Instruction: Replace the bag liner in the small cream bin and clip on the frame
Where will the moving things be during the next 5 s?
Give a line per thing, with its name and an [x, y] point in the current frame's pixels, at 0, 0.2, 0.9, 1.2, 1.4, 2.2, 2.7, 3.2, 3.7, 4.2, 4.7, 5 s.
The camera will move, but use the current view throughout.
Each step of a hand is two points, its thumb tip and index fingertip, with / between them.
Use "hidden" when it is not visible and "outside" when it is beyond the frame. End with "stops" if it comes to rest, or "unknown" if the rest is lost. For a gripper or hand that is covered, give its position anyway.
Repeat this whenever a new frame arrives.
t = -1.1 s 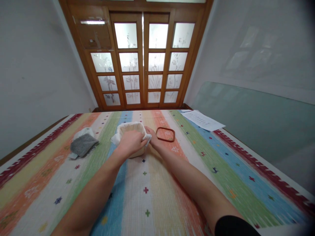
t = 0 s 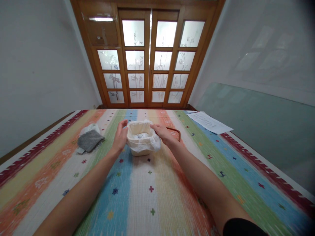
brown rectangular bin frame: [172, 134] [172, 134] [170, 134] [170, 135] [170, 135] [146, 147] [139, 123] [140, 117] [144, 119] [138, 123] [135, 125] [135, 126]
left hand: [127, 128]/[127, 122] [127, 127]/[126, 129] [127, 126]/[127, 132] [126, 125]/[126, 131] [125, 124]/[126, 130] [139, 132]/[139, 130] [126, 122]/[125, 125] [118, 119]/[129, 128] [126, 126]/[124, 124] [121, 122]/[122, 123] [124, 123]/[125, 120] [126, 126]/[127, 122]
right hand: [150, 125]/[151, 131] [150, 125]/[151, 131] [167, 128]/[169, 130] [179, 134]/[181, 134] [177, 132]/[179, 134] [155, 132]/[152, 130] [153, 123]/[151, 119] [155, 120]/[153, 125] [155, 123]/[152, 121] [150, 123]/[147, 118] [148, 126]/[144, 124] [147, 125]/[144, 124]

